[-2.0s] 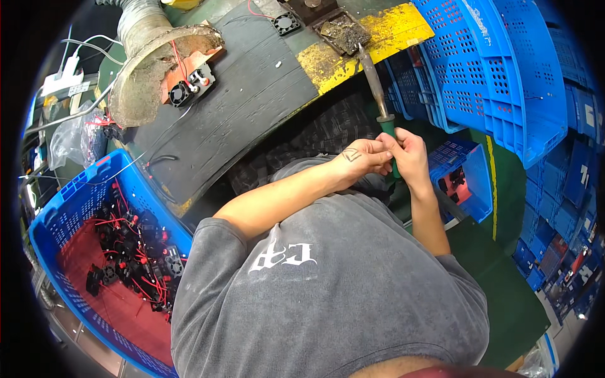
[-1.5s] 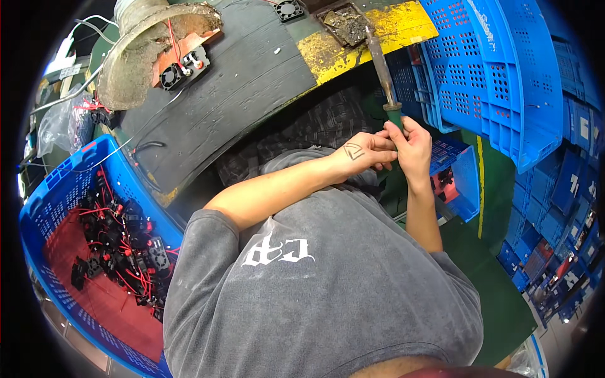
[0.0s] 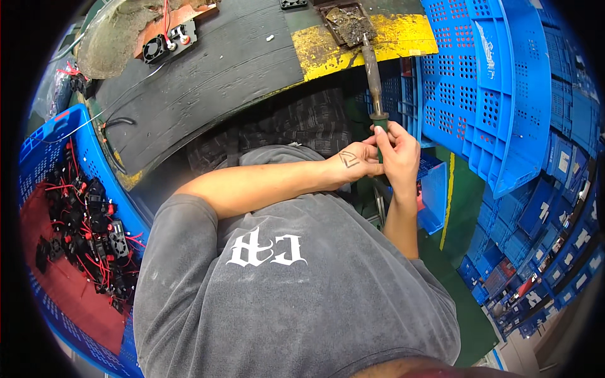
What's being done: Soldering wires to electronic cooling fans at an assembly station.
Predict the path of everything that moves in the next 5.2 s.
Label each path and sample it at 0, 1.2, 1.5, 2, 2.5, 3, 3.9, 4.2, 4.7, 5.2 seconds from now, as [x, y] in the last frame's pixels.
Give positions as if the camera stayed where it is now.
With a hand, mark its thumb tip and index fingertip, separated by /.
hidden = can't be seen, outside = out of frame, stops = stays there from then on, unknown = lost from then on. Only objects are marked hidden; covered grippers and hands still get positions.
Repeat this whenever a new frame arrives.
green-handled soldering iron: [377, 109] [382, 110] [388, 116] [388, 121] [306, 88] [290, 83] [303, 54] [372, 55] [416, 62] [411, 60]
black fan assembly with red wires: [170, 43] [170, 43] [170, 43] [170, 43] [170, 43] [170, 43] [165, 51] [137, 130] [71, 139] [96, 85]
left hand: [385, 173]/[390, 171] [390, 170]/[394, 173] [392, 183]/[391, 186] [383, 195]/[376, 177] [332, 186]/[329, 186] [226, 178]/[235, 156] [163, 74]/[144, 57] [135, 149]/[113, 125] [79, 152]/[63, 148] [104, 91]/[88, 87]
right hand: [376, 128]/[374, 128] [380, 131]/[384, 137] [382, 141]/[382, 144] [373, 145]/[368, 155] [321, 127]/[320, 115] [293, 117]/[290, 101] [314, 84]/[305, 60] [381, 87]/[375, 63] [421, 100]/[418, 74] [421, 99]/[415, 73]

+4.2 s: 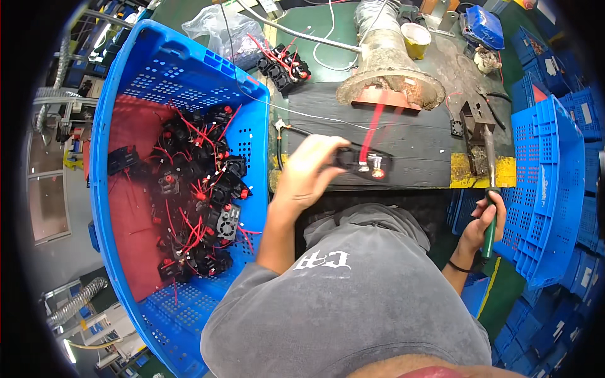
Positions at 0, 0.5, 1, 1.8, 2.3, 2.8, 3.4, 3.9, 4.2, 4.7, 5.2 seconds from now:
green-handled soldering iron: [493, 185] [509, 193] [507, 192] [508, 184] [504, 177] [501, 171] [501, 170] [503, 185] [506, 196] [498, 190] [497, 191]
black fan assembly with red wires: [363, 162] [264, 111] [300, 90] [307, 90] stops
black fan assembly with red wires: [168, 183] [168, 183] [168, 183] [168, 183] [166, 184] [163, 185] [170, 172] [327, 133] [370, 130] [370, 157] [383, 162]
left hand: [339, 170]/[343, 142] [255, 127]/[244, 109] [299, 101]/[289, 85] [222, 139]/[215, 135] [189, 177]/[178, 169] [180, 185]/[151, 188] [192, 173]/[145, 167] [301, 159]/[324, 116] [340, 145]/[368, 122] [348, 139]/[364, 126] [392, 140]/[403, 134]
right hand: [492, 204]/[492, 190] [507, 215]/[508, 200] [507, 214]/[507, 199] [514, 206]/[512, 188] [513, 198]/[510, 179] [509, 192]/[507, 174] [509, 190]/[507, 173] [507, 206]/[505, 188] [507, 218]/[507, 199] [499, 211]/[498, 194] [497, 211]/[497, 195]

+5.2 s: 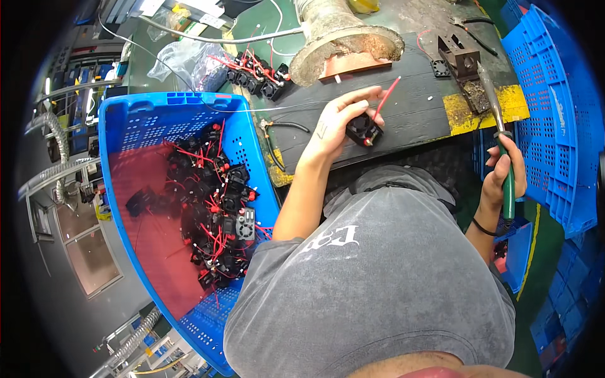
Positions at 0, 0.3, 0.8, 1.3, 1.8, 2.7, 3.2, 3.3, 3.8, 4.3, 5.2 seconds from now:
green-handled soldering iron: [502, 129] [505, 133] [503, 134] [503, 136] [499, 141] [490, 131] [462, 126] [462, 129] [458, 134] [433, 105] [433, 90]
black fan assembly with red wires: [364, 129] [346, 97] [355, 76] stops
thin silver solder wire: [265, 110] [265, 110] [265, 110] [265, 110] [265, 110] [267, 114] [267, 135] [269, 138] [267, 150] [279, 131] [286, 128]
left hand: [365, 104]/[380, 94] [347, 70]/[362, 62] [356, 64]/[338, 43] [357, 80]/[340, 61] [349, 89]/[349, 67] [345, 115]/[348, 108] [344, 115]/[342, 108] [343, 119]/[340, 112] [339, 107]/[337, 101] [351, 89]/[349, 84] [355, 88]/[351, 84]
right hand: [507, 153]/[504, 134] [509, 158]/[506, 139] [507, 158]/[504, 139] [507, 160]/[504, 141] [509, 171]/[501, 145] [505, 159]/[500, 134] [480, 158]/[474, 155] [480, 158]/[473, 158] [468, 159]/[472, 136] [453, 127]/[446, 106] [458, 108]/[444, 86]

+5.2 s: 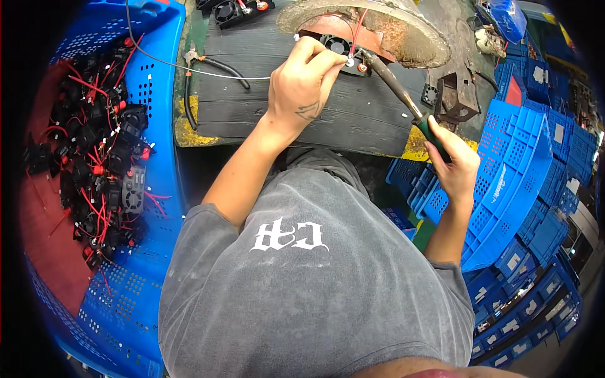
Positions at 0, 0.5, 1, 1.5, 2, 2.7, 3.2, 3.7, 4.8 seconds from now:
green-handled soldering iron: [417, 113] [422, 112] [421, 111] [421, 113] [422, 109] [424, 110] [429, 127] [409, 129] [419, 146]
thin silver solder wire: [227, 77] [227, 78] [229, 77] [230, 79] [230, 79] [215, 84] [215, 92] [215, 87] [211, 37]
left hand: [339, 64]/[341, 57] [342, 64]/[342, 56] [344, 63]/[342, 58] [343, 66]/[340, 61] [341, 63]/[342, 56] [318, 97]/[317, 91] [307, 103]/[307, 95] [307, 97]/[310, 90] [338, 43]/[350, 41]
right hand: [428, 144]/[432, 120] [435, 142]/[436, 116] [435, 140]/[436, 115] [434, 142]/[436, 116] [436, 138]/[438, 113] [437, 138]/[439, 113] [439, 160]/[444, 135] [410, 158]/[423, 139] [413, 176]/[426, 163]

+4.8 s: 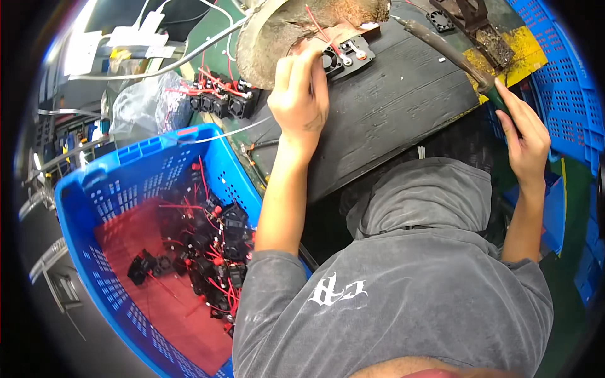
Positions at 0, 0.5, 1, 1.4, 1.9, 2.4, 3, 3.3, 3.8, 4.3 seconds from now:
green-handled soldering iron: [477, 77] [460, 89] [444, 81] [445, 77] [450, 74] [451, 74] [455, 72] [455, 69] [453, 68] [449, 59]
thin silver solder wire: [232, 133] [239, 120] [240, 113] [245, 109] [247, 108] [247, 110] stops
left hand: [318, 60]/[319, 51] [325, 75]/[329, 59] [330, 77]/[330, 59] [331, 77]/[333, 58] [330, 81]/[332, 57] [333, 82]/[337, 58] [334, 85]/[342, 62] [330, 83]/[333, 62] [329, 81]/[329, 64] [327, 81]/[326, 66]
right hand: [502, 113]/[499, 87] [485, 119]/[480, 91] [473, 107]/[461, 77] [476, 102]/[464, 73] [484, 99]/[468, 68] [487, 99]/[472, 69] [492, 92]/[474, 64] [495, 90]/[477, 62] [492, 87]/[473, 59] [487, 76]/[467, 50]

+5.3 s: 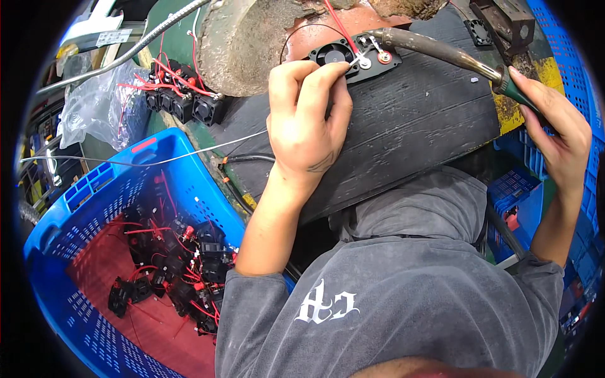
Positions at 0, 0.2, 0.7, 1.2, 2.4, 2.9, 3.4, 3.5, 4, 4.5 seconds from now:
green-handled soldering iron: [491, 74] [505, 80] [492, 102] [482, 96] [477, 92] [477, 89] [477, 82] [479, 74] [473, 64] [473, 65]
black fan assembly with red wires: [353, 59] [353, 59] [356, 56] [354, 62] [190, 206] [188, 94] [181, 91] stops
black fan assembly with red wires: [139, 288] [139, 288] [139, 288] [139, 288] [139, 288] [139, 288] [139, 288] [139, 288] [139, 288] [142, 258]
thin silver solder wire: [222, 145] [228, 139] [218, 157] stops
left hand: [340, 83]/[343, 67] [359, 88]/[361, 74] [338, 91]/[308, 41] [335, 97]/[314, 58] [199, 231]/[167, 197] [193, 109]/[171, 102] [194, 143]/[165, 134] [195, 172]/[172, 163] [174, 266]/[155, 252] [155, 260]/[134, 255]
right hand: [532, 108]/[520, 76] [537, 120]/[533, 88] [514, 135]/[516, 108] [503, 129]/[505, 101] [498, 119]/[499, 92] [498, 119]/[499, 90] [498, 111]/[499, 83] [499, 106]/[499, 79] [495, 98]/[493, 68] [495, 96]/[491, 66]

